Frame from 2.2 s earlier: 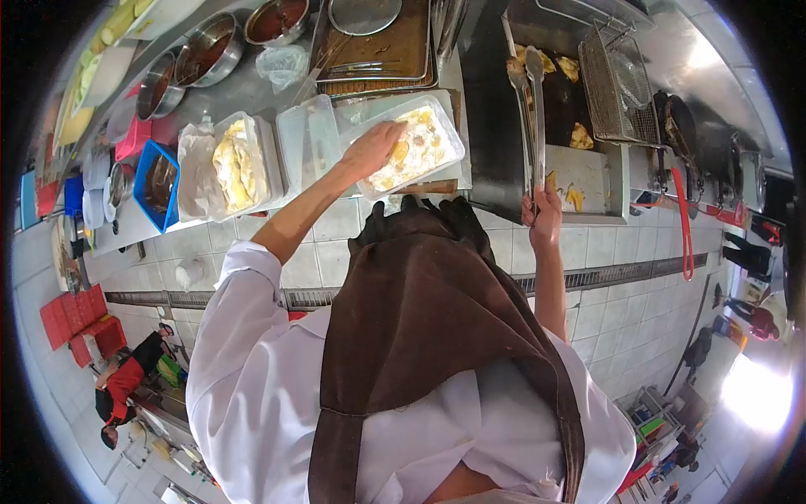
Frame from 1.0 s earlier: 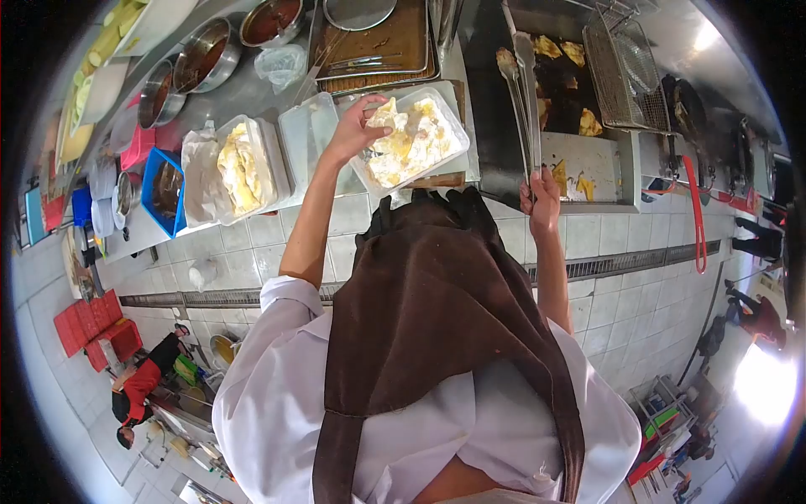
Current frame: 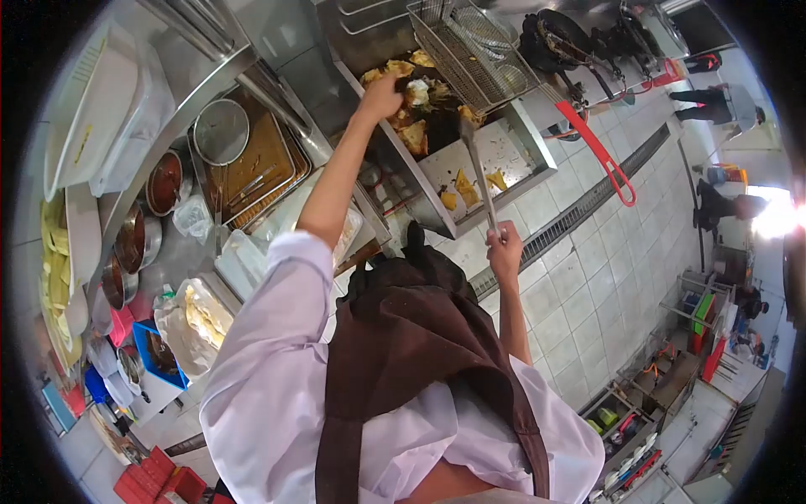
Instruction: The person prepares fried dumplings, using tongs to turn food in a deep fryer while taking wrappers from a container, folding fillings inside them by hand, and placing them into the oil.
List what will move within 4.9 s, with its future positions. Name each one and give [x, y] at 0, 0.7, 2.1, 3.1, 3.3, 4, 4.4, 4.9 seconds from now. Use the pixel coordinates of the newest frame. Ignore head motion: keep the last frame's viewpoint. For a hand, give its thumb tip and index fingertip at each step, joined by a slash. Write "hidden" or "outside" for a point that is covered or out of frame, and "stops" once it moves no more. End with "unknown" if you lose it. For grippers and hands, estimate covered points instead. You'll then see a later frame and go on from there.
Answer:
metal tongs: [479, 174] [441, 107] [461, 123] [467, 130] [463, 121] stops
folded yellow dumpling: [417, 92] hidden [446, 100] stops
left hand: [397, 95]/[398, 72] [315, 257]/[311, 241] [315, 245]/[304, 245] [297, 253]/[298, 251] [302, 251]/[299, 248] [313, 239]/[306, 243] [308, 238]/[302, 237] [318, 243]/[312, 239]
right hand: [489, 232]/[495, 229] [449, 133]/[454, 127] [461, 146]/[464, 143] [467, 152]/[475, 145] [469, 150]/[480, 145] stops

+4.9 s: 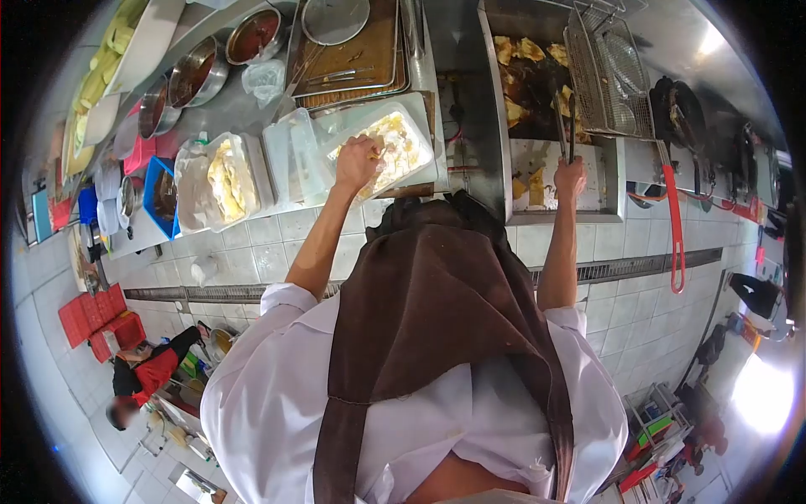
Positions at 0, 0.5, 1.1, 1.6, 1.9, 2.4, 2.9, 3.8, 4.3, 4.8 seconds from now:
metal tongs: [565, 127] [561, 131] [568, 136] [572, 137] [562, 138] [532, 119] [538, 128] [542, 117] [544, 117] [535, 122]
folded yellow dumpling: [565, 101] [565, 101] [565, 101] [574, 103] [571, 120] stops
floury raw dumpling: hidden hidden [373, 167] [379, 167] [378, 163] [370, 147] [409, 95] [406, 119] [409, 122] [411, 125]
left hand: [379, 159]/[376, 152] [380, 165]/[375, 152] [377, 167]/[375, 159] [379, 167]/[374, 156] [375, 162]/[372, 154] [371, 151]/[369, 141] [403, 98]/[400, 88] [397, 120]/[396, 111] [404, 124]/[404, 114] [404, 127]/[405, 118]
right hand: [562, 159]/[574, 161] [558, 161]/[571, 161] [561, 167]/[571, 169] [564, 165]/[572, 166] [555, 171]/[565, 169] [538, 147]/[541, 142] [543, 164]/[552, 154] [553, 152]/[551, 152] [549, 148]/[548, 157] [542, 138]/[536, 143]

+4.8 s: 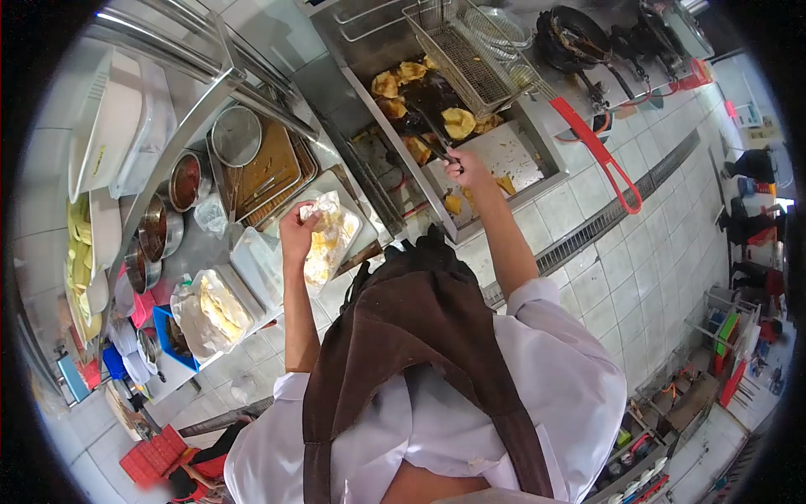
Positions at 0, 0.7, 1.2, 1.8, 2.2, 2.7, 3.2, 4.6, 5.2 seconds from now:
metal tongs: [435, 137] [424, 124] [430, 122] [437, 122] [436, 125] [418, 120] [421, 101] [436, 93] [442, 90]
floury raw dumpling: [322, 207] [320, 211] [323, 207] [322, 209] [318, 214] [317, 212] [311, 219] [314, 220] [307, 237]
golden fried dumpling: [394, 107] [394, 102] [411, 89] [423, 94] [418, 90] hidden hidden hidden hidden
left hand: [318, 212]/[315, 204] [316, 218]/[312, 209] [318, 214]/[315, 206] [316, 217]/[314, 208] [313, 221]/[310, 212] [312, 219]/[309, 210] [308, 224]/[304, 216] [314, 224]/[310, 217] [304, 240]/[302, 233]
right hand: [448, 147]/[446, 155] [437, 149]/[438, 151] [458, 156]/[460, 142] [456, 146]/[460, 141] [449, 148]/[462, 149] [439, 151]/[444, 135] [426, 119]/[427, 126] [436, 117]/[441, 123] [435, 106]/[443, 105]

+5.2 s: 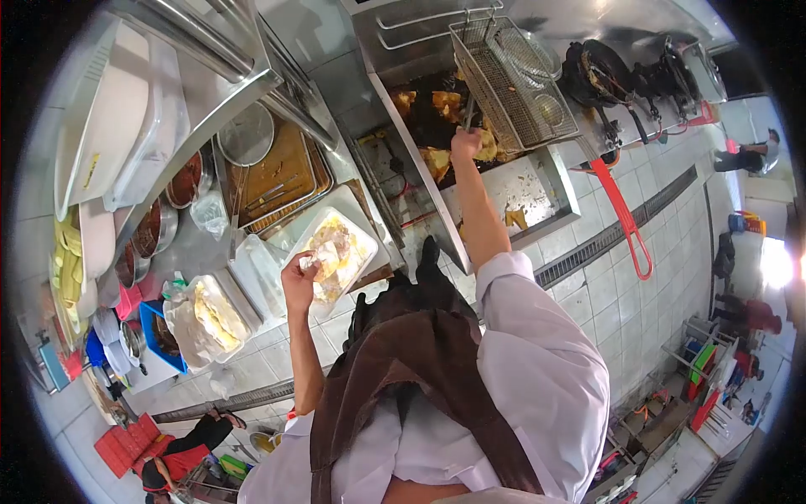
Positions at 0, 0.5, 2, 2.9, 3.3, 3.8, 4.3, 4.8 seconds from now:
metal tongs: [470, 113] [450, 127] [484, 190] [493, 186] [479, 184] [474, 184] [485, 176] [487, 182]
folded yellow dumpling: [486, 144] [486, 144] [486, 144] [486, 144] [440, 173] [438, 169] [455, 150] [459, 156]
floury raw dumpling: [321, 258] [327, 249] [337, 242] [332, 246] [330, 247] [332, 249] [336, 246] [338, 244]
left hand: [318, 262]/[315, 253] [323, 253]/[321, 244] [336, 247]/[333, 238] [334, 248]/[330, 238] [331, 249]/[328, 240] [333, 250]/[329, 240] [339, 247]/[336, 236] [338, 248]/[336, 238]
right hand: [460, 129]/[468, 130] [456, 159]/[467, 149] [486, 207]/[485, 217] [510, 222]/[521, 204] [503, 207]/[510, 200] [500, 204]/[501, 204] [503, 208]/[509, 191] [496, 214]/[508, 210]

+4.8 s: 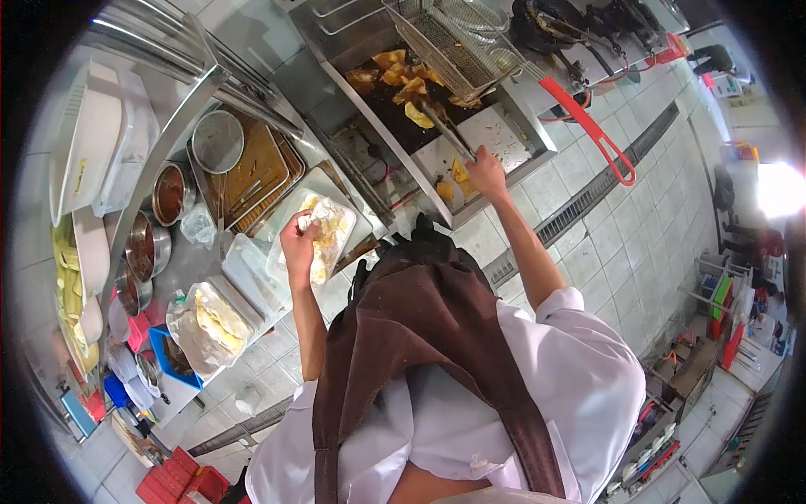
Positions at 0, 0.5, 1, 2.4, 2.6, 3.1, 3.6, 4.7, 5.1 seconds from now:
metal tongs: [451, 134] [431, 148] [459, 128] [429, 115] [413, 104] [423, 103] [429, 112] [410, 92] [410, 87]
folded yellow dumpling: [418, 115] [402, 127] stops
floury raw dumpling: [315, 218] [317, 214] [322, 209] [300, 235] [300, 236] [299, 242] [298, 236] stops
left hand: [315, 222]/[312, 213] [316, 221]/[312, 212] [320, 216]/[315, 206] [301, 236]/[299, 227] stops
right hand: [467, 162]/[479, 156] [452, 174]/[457, 163] [458, 147]/[457, 155] [451, 138]/[457, 144] [431, 125]/[438, 132] [432, 134]/[435, 144] [435, 133]/[440, 136] [423, 115]/[437, 114] [421, 110]/[430, 104]

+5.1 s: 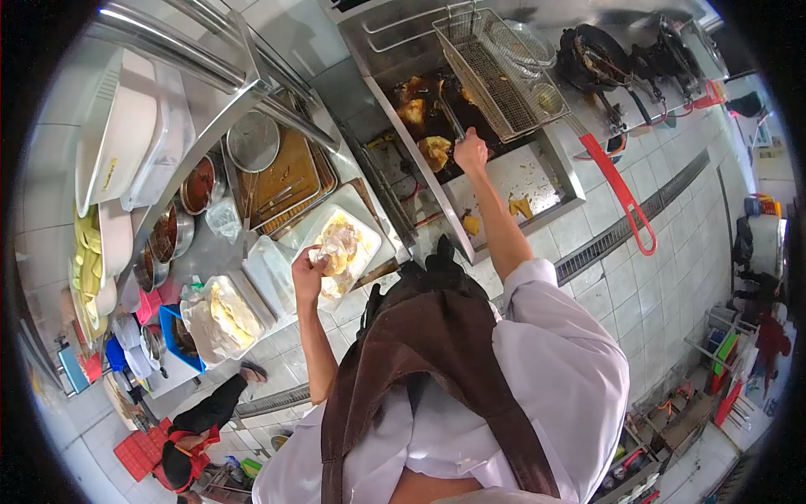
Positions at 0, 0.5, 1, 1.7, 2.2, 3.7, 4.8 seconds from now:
metal tongs: [451, 116] [445, 122] [439, 131] [465, 125] [461, 121] [437, 129] [462, 140]
golden fried dumpling: [469, 94] [469, 94] [469, 94] [465, 93] [448, 82] [422, 98] [427, 99]
right hand: [458, 141]/[469, 136] [455, 148]/[471, 149] [456, 154]/[464, 154] [463, 151]/[475, 159] [461, 148]/[464, 152] [453, 159]/[461, 149] [489, 172]/[494, 154]

